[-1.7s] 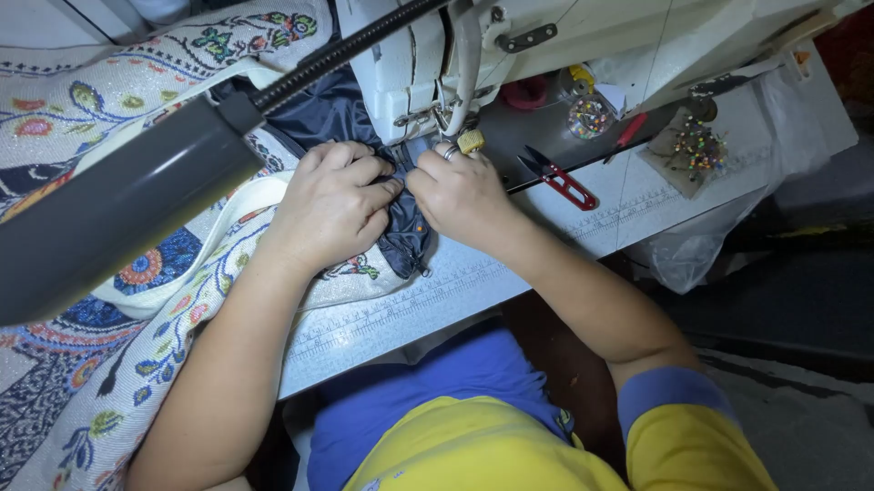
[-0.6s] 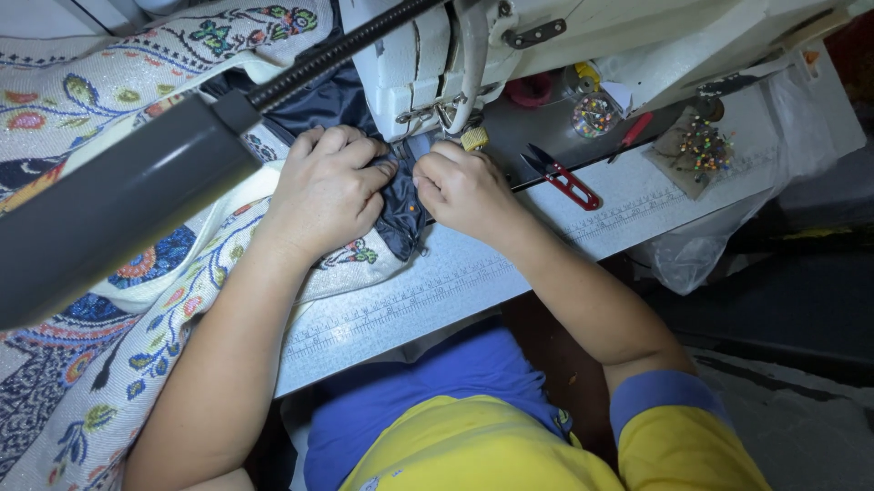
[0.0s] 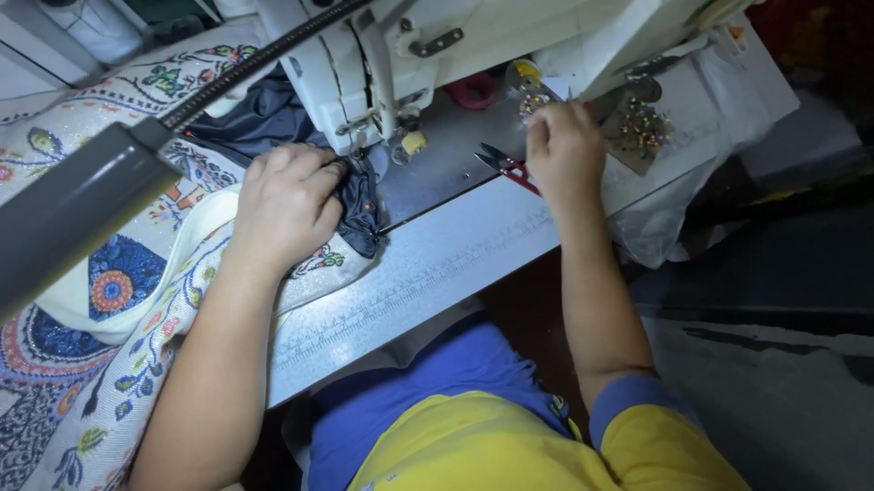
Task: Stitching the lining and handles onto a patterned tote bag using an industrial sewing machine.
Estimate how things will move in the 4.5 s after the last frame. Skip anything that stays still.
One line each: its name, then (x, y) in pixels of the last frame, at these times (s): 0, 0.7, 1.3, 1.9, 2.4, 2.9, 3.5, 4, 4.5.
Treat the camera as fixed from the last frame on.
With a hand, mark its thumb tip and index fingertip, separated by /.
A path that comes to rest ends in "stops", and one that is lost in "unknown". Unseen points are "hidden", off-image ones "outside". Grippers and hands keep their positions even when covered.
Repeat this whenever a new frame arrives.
patterned tote bag with dark lining and white handles: (157, 245) (145, 299) (132, 311) (117, 295) (102, 303) (108, 299) (133, 283) (142, 277) (143, 276)
left hand: (336, 194)/(340, 180) (339, 286)/(338, 278) (365, 305)/(295, 254) (336, 293)/(280, 213) (250, 254)/(287, 234) (271, 275)/(287, 247) (370, 220)/(377, 201) (337, 229)/(332, 194) (357, 254)/(347, 230)
right hand: (537, 119)/(533, 125) (431, 217)/(410, 206) (378, 210)/(375, 207) (380, 184)/(396, 191) (395, 182)/(395, 169) (498, 213)/(495, 218) (509, 185)/(508, 168) (374, 199)/(356, 183) (386, 212)/(393, 218)

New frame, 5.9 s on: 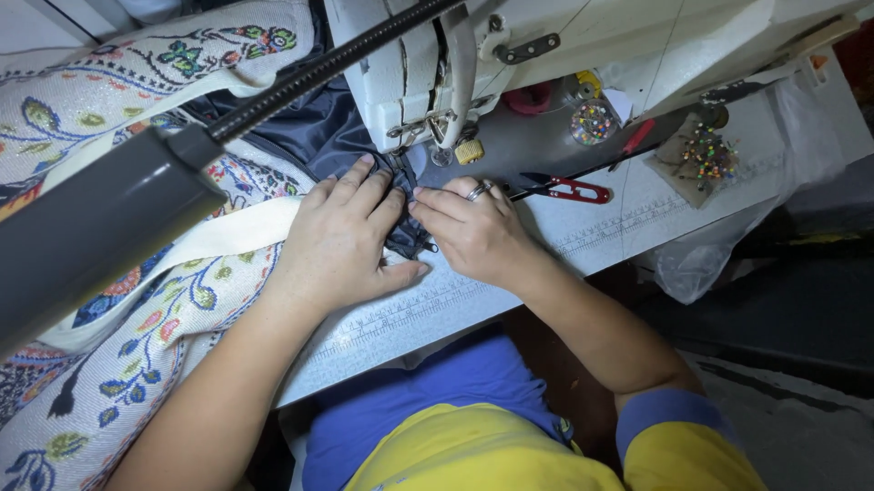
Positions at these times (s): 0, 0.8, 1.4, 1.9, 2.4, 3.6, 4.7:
patterned tote bag with dark lining and white handles: (184, 252) (176, 244) (170, 249) (174, 246) (155, 253) (102, 282) (138, 285)
left hand: (419, 265)/(401, 194) (412, 243)/(388, 173) (413, 234)/(395, 186) (411, 221)/(390, 176) (409, 225)/(388, 173) (345, 218)/(345, 197) (361, 217)/(353, 220)
right hand: (430, 218)/(413, 211) (422, 207)/(405, 197) (423, 207)/(404, 196) (422, 201)/(408, 195) (427, 188)/(414, 197) (613, 105)/(610, 104) (400, 186)/(395, 184)

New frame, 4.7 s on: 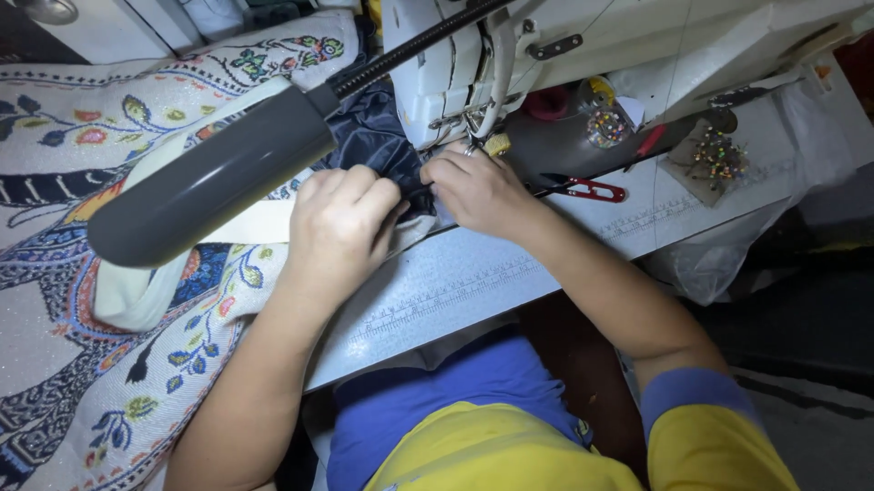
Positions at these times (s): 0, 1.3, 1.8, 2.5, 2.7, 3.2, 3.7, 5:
patterned tote bag with dark lining and white handles: (205, 259) (223, 233) (231, 230) (229, 230) (226, 231) (227, 231) (224, 235) (225, 221)
left hand: (399, 205)/(392, 207) (415, 221)/(427, 206) (421, 220)/(429, 206) (427, 232)/(428, 192) (431, 232)/(429, 192) (430, 232)/(430, 196) (431, 234)/(431, 197) (430, 215)/(425, 171)
right hand: (432, 181)/(427, 180) (456, 185)/(451, 182) (459, 187)/(451, 189) (465, 194)/(443, 200) (463, 196)/(444, 199) (460, 194)/(447, 186) (459, 191)/(450, 202) (462, 176)/(442, 183)

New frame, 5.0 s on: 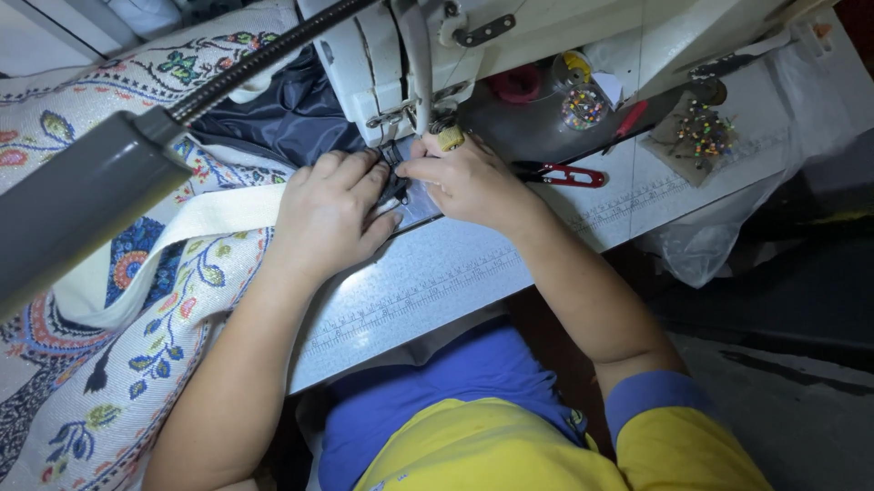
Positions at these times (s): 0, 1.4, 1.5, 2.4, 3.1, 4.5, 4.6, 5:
patterned tote bag with dark lining and white handles: (171, 239) (156, 232) (148, 229) (146, 248) (137, 251) (147, 254) (155, 254) (163, 258)
red thread snips: (563, 175) (563, 175) (563, 175) (563, 175) (461, 206) (572, 160) stops
left hand: (394, 215)/(385, 169) (357, 161)/(350, 146) (353, 160)/(347, 144) (368, 205)/(360, 202) (350, 196)/(350, 200) (363, 201)/(366, 184) (372, 220)/(375, 201) (377, 227)/(395, 212)
right hand: (426, 171)/(405, 181) (405, 200)/(402, 206) (436, 205)/(433, 213) (427, 262)/(398, 264) (447, 223)/(445, 186) (460, 188)/(465, 160) (426, 191)/(423, 163) (412, 184)/(399, 171)

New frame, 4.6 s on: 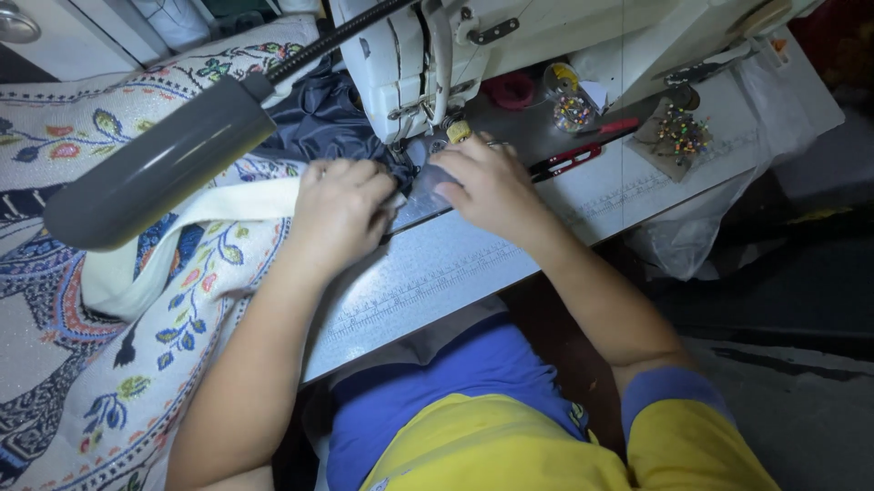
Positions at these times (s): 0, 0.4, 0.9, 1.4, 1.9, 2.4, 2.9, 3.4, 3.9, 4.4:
patterned tote bag with dark lining and white handles: (184, 245) (193, 249) (201, 251) (202, 254) (204, 251) (202, 249) (206, 241) stops
sewing machine reverse lever: (724, 57) (724, 57) (724, 57) (724, 57) (724, 57) (724, 57) (720, 53) (716, 55) (700, 78) (715, 62)
left hand: (384, 216)/(387, 198) (390, 221)/(406, 206) (387, 217)/(407, 206) (396, 204)/(409, 196) (401, 196)/(406, 191) (400, 182)/(404, 178) (393, 186)/(401, 184) (403, 181)/(398, 174) (407, 179)/(397, 176) (406, 184)/(401, 185)
right hand: (434, 188)/(432, 162) (420, 183)/(409, 171) (421, 178)/(406, 172) (430, 177)/(415, 179) (433, 182)/(412, 175) (499, 186)/(477, 173) (674, 104)/(688, 71) (667, 105)/(686, 69) (669, 100)/(661, 95) (671, 98)/(679, 76)

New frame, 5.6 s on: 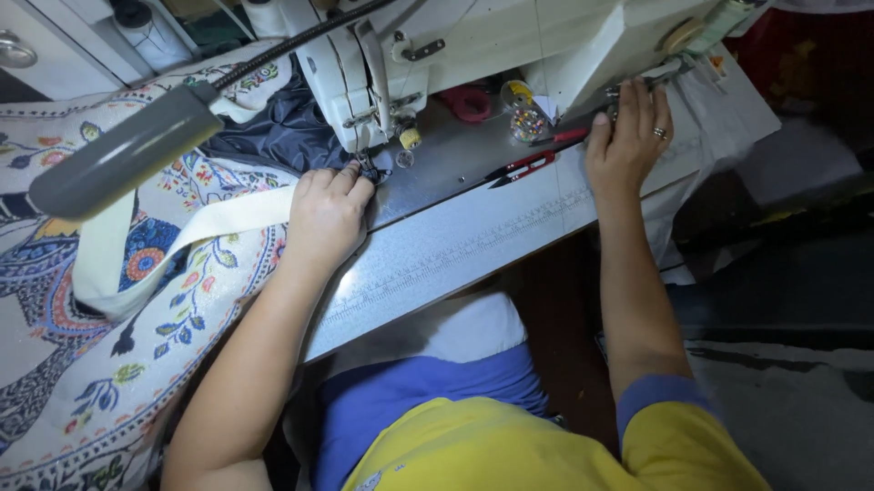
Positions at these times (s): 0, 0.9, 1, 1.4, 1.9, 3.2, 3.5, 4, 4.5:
patterned tote bag with dark lining and white handles: (171, 245) (155, 254) (157, 254) (155, 258) (155, 266) (158, 271) (148, 272) stops
red thread snips: (523, 168) (523, 168) (523, 168) (523, 168) (523, 168) (534, 173) (508, 191) (490, 206) (391, 223)
left hand: (359, 194)/(362, 191) (350, 207)/(360, 192) (350, 206)/(361, 193) (340, 221)/(358, 202) (346, 233)/(355, 215) (366, 254)/(379, 176) (369, 253)/(373, 166) stops
right hand: (607, 113)/(623, 83) outside outside outside outside (515, 197)/(509, 177) (509, 185)/(500, 181) (485, 202)/(478, 195) (387, 223)/(390, 216)

